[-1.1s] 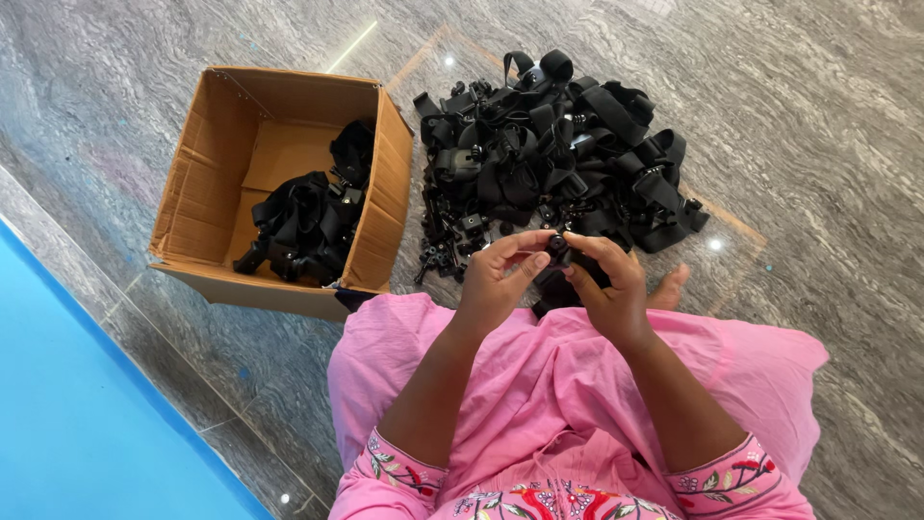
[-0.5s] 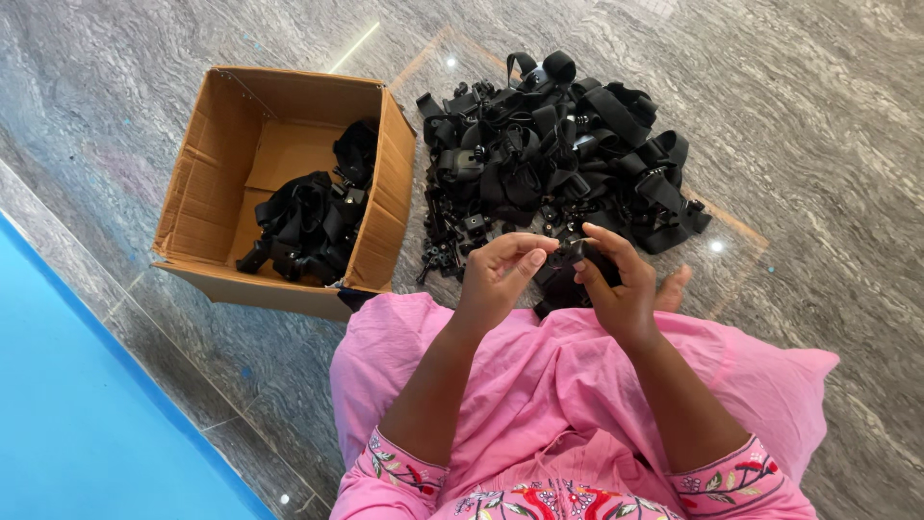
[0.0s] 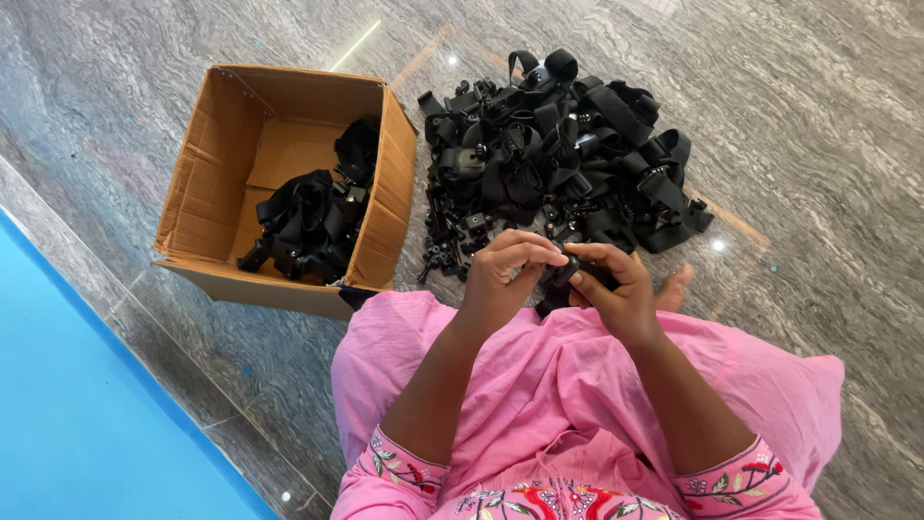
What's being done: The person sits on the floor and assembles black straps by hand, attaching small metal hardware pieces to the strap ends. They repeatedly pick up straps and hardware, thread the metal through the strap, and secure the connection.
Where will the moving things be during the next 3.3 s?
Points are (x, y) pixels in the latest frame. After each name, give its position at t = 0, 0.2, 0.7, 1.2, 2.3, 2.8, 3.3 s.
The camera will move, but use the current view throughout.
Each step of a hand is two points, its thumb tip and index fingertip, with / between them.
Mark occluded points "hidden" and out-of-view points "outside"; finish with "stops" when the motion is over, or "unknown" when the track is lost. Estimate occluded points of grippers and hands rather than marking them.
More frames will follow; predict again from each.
black strap with plastic mount: (569, 274) (572, 273) (569, 275) (578, 275) (552, 265) (566, 278) (570, 278)
left hand: (544, 262)/(560, 258) (546, 261)/(558, 259) (547, 266)/(546, 256) (559, 269)/(554, 262) (537, 249)/(553, 240) (570, 314)/(551, 296) (586, 312)/(557, 289)
right hand: (571, 275)/(570, 249) (575, 271)/(576, 243) (567, 275)/(575, 249) (583, 267)/(572, 240) (564, 261)/(559, 233) (561, 248)/(556, 245) (568, 233)/(564, 230)

